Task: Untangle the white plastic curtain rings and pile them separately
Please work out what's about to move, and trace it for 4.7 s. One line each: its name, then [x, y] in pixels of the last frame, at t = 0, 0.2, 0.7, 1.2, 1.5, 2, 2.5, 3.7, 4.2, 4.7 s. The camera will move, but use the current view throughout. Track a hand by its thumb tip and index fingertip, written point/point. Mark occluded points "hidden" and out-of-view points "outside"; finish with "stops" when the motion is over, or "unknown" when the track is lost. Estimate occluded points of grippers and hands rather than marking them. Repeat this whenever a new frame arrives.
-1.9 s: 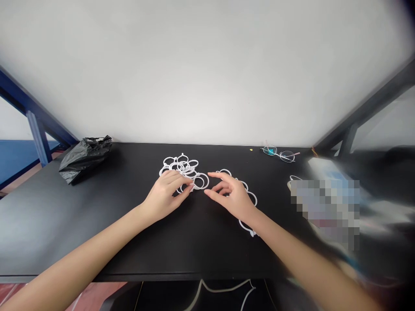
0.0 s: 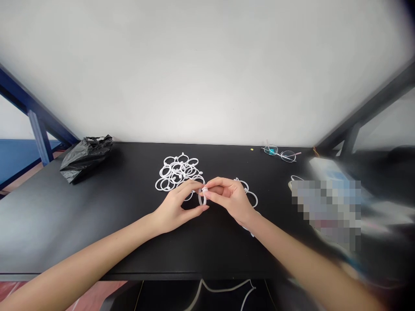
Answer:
white plastic curtain ring: hidden hidden hidden hidden hidden hidden [222, 187] [198, 193] [192, 199] [191, 197]
left hand: [205, 205]/[207, 191] [204, 203]/[209, 188] [202, 203]/[208, 188] [193, 188]/[193, 177] [192, 187]/[193, 179] [192, 187]/[194, 181] [198, 195]/[202, 183] [203, 198]/[203, 190] [203, 199]/[200, 202] [202, 200]/[199, 196]
right hand: [206, 194]/[206, 189] [207, 193]/[207, 189] [208, 192]/[208, 190] [221, 187]/[218, 184] [229, 189]/[221, 187] [232, 187]/[221, 186] [221, 180]/[216, 183] [209, 191]/[207, 187] [204, 198]/[202, 197] [205, 195]/[204, 191]

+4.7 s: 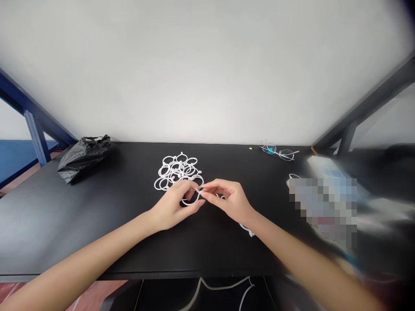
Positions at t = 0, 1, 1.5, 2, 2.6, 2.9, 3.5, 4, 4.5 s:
white plastic curtain ring: hidden [222, 181] [212, 189] [200, 199] [192, 196] [191, 196] [190, 195] [184, 186] hidden
white plastic curtain ring: hidden hidden hidden hidden hidden hidden hidden [232, 208] [218, 184]
left hand: [201, 199]/[198, 195] [195, 192]/[197, 181] [207, 207]/[206, 179] [207, 205]/[212, 195] [200, 193]/[200, 194] [198, 194]/[195, 197] [199, 198]/[199, 193] [195, 189]/[187, 178] [194, 188]/[187, 175]
right hand: [204, 194]/[203, 190] [219, 188]/[220, 193] [213, 185]/[214, 190] [207, 193]/[204, 190] [202, 198]/[202, 198] [200, 202]/[200, 202] [202, 198]/[201, 198] [222, 224]/[237, 231] [214, 192]/[215, 193]

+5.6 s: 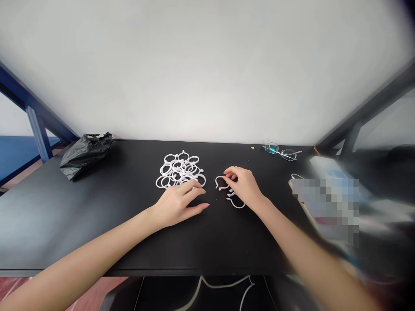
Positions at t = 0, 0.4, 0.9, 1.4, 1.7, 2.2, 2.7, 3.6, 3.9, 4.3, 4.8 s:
white plastic curtain ring: [222, 182] [211, 196] [196, 211] [195, 199] [197, 198] [188, 188] hidden hidden hidden hidden hidden
white plastic curtain ring: hidden hidden [239, 188] [239, 188] [239, 188] [239, 188] [239, 188] [233, 186] [232, 183] [223, 181] [217, 185]
white plastic curtain ring: [238, 200] [238, 200] [238, 200] [238, 200] [238, 200] [238, 200] [238, 200] [234, 193] [233, 190] [221, 191] [219, 193]
left hand: [205, 203]/[203, 192] [205, 204]/[209, 191] [204, 200]/[191, 213] [203, 207]/[202, 200] [206, 203]/[203, 203] [198, 195]/[194, 185] [193, 182]/[186, 170] [195, 187]/[188, 172] [195, 189]/[189, 173] [198, 192]/[191, 172] [208, 217]/[215, 199]
right hand: [227, 178]/[224, 177] [212, 186]/[212, 189] [207, 202]/[201, 196] [205, 196]/[204, 199] [206, 195]/[205, 198] [214, 182]/[214, 180] [228, 181]/[230, 174] [228, 183]/[218, 180] [226, 178]/[218, 176] [224, 174]/[224, 174] [218, 178]/[219, 180]

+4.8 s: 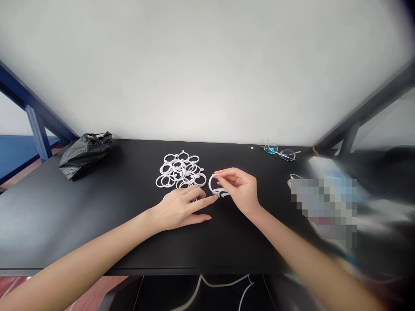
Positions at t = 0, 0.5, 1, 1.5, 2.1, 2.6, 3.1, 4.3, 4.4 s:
white plastic curtain ring: [217, 183] [213, 186] [215, 184] [220, 176] [210, 192] [201, 190] [200, 185] hidden hidden
white plastic curtain ring: [219, 192] [207, 193] [210, 196] [206, 199] [218, 212] [218, 212] [218, 212] [210, 193] [211, 192]
left hand: [208, 216]/[215, 199] [205, 209]/[211, 203] [200, 205]/[205, 208] [202, 207]/[203, 207] [208, 211]/[208, 199] [202, 200]/[200, 202] [201, 194]/[195, 197] [198, 193]/[196, 180] [199, 193]/[197, 178]
right hand: [218, 177]/[219, 179] [214, 182]/[217, 182] [217, 177]/[218, 179] [227, 169]/[227, 171] [211, 183]/[214, 187] [210, 187]/[207, 184] [211, 190]/[209, 192] [208, 201]/[210, 201] [208, 198]/[210, 201]

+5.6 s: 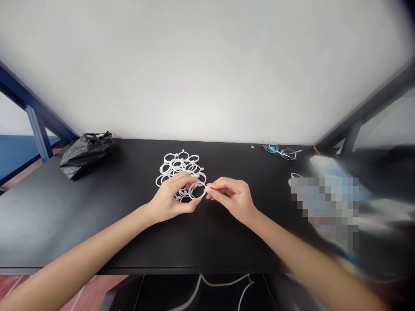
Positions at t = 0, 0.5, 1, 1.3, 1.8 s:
white plastic curtain ring: [198, 191] [197, 191] [174, 169] hidden hidden
left hand: [198, 195]/[200, 185] [198, 196]/[199, 188] [188, 176]/[183, 167] [186, 177]/[183, 167] [178, 158]/[175, 143]
right hand: [209, 193]/[207, 191] [208, 193]/[207, 193] [227, 169]/[224, 165] [230, 165]/[227, 165] [192, 195]/[195, 162]

